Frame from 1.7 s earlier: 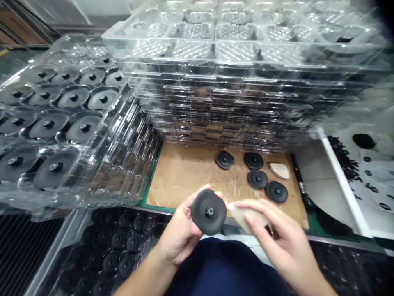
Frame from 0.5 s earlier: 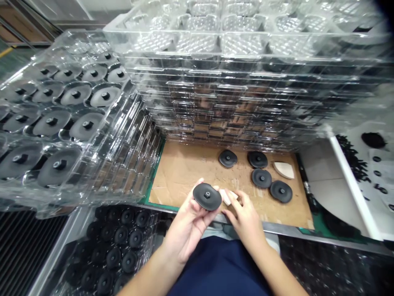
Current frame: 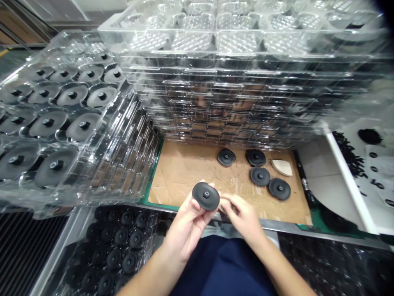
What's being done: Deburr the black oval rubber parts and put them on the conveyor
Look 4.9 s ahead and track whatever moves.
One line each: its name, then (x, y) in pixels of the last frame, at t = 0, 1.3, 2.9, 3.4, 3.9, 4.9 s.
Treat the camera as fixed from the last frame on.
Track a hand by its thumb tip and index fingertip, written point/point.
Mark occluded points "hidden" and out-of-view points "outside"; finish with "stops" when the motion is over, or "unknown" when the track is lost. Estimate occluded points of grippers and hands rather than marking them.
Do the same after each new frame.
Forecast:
black oval rubber part: (206, 196) hidden (216, 221) (214, 218) (218, 218) (211, 212)
cream fan-shaped pad: (224, 201) hidden (218, 208) (232, 203) (193, 230) (236, 203)
right hand: (225, 201)/(218, 198) (227, 219)/(205, 221) (236, 213)/(215, 215) (235, 204)/(228, 197) (219, 226)/(201, 225) (238, 208)/(226, 191)

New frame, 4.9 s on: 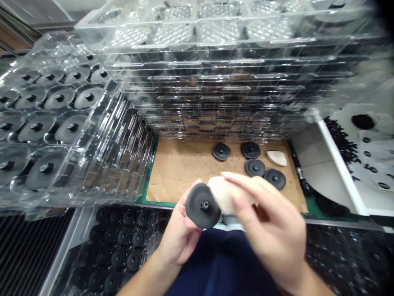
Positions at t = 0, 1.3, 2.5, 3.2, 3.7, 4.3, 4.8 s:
black oval rubber part: (203, 206) (210, 238) (198, 203) (186, 203) (202, 211) (198, 214) (208, 221)
cream fan-shaped pad: (225, 195) (222, 180) (206, 182) (192, 227) (213, 200) (223, 179) (196, 198)
left hand: (205, 216)/(201, 184) (207, 222)/(229, 214) (198, 222)/(197, 185) (188, 218)/(189, 183) (193, 226)/(199, 187) (186, 222)/(204, 191) (200, 215)/(218, 199)
right hand: (228, 199)/(216, 184) (225, 186)/(213, 184) (215, 187)/(202, 181) (192, 222)/(176, 219) (224, 210)/(206, 204) (227, 181)/(216, 177) (221, 202)/(200, 200)

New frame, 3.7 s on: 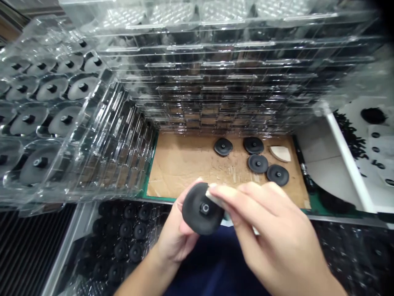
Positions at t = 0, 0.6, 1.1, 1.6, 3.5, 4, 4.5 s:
black oval rubber part: (203, 208) (198, 211) (209, 217) (198, 204) (193, 208) (195, 208) (192, 199)
cream fan-shaped pad: (215, 197) (225, 175) (197, 195) (226, 198) (216, 185) stops
left hand: (194, 223)/(200, 183) (186, 220)/(205, 187) (201, 212)/(220, 195) (183, 210)/(202, 184) (177, 207)/(203, 187) (177, 207)/(205, 194) (176, 204)/(192, 179)
right hand: (227, 207)/(208, 200) (229, 177)/(218, 172) (223, 199)/(201, 197) (229, 194)/(223, 192) unknown

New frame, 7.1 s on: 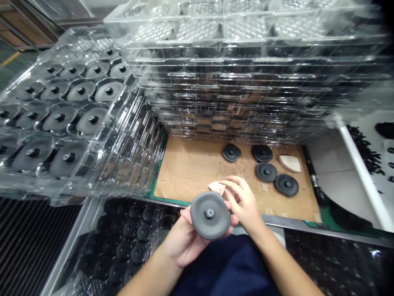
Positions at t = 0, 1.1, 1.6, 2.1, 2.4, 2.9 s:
black oval rubber part: (211, 215) (218, 211) (219, 225) (226, 233) stops
left hand: (192, 209)/(222, 201) (226, 232)/(195, 183) (231, 250)/(204, 176) (237, 268)/(215, 180) (236, 268)/(213, 180) (232, 272)/(215, 183)
right hand: (225, 190)/(217, 185) (236, 198)/(229, 196) (230, 235)/(225, 223) (238, 247)/(237, 240) (239, 245)/(237, 238) (235, 246)/(232, 235)

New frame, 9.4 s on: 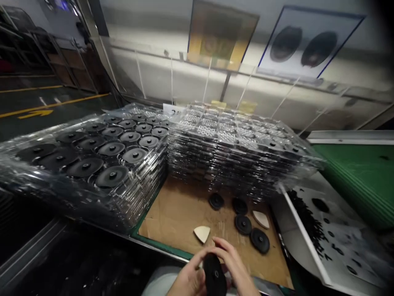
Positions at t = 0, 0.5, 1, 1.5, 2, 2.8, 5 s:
black oval rubber part: (215, 275) (180, 215) (194, 209) (204, 211) (196, 214) (194, 221) hidden
cream fan-shaped pad: (202, 234) (195, 237) (200, 212) (214, 217) (220, 215) (214, 227) (211, 204)
left hand: (200, 271)/(213, 246) (172, 213)/(177, 206) (199, 210)/(198, 203) (201, 217)/(202, 201) (196, 216)/(194, 205) (193, 220)/(191, 211) unknown
right hand: (211, 272)/(208, 247) (200, 237)/(194, 235) (197, 210)/(190, 205) (217, 226)/(211, 213) (217, 221)/(211, 217) (212, 227)/(210, 223) (218, 212)/(207, 209)

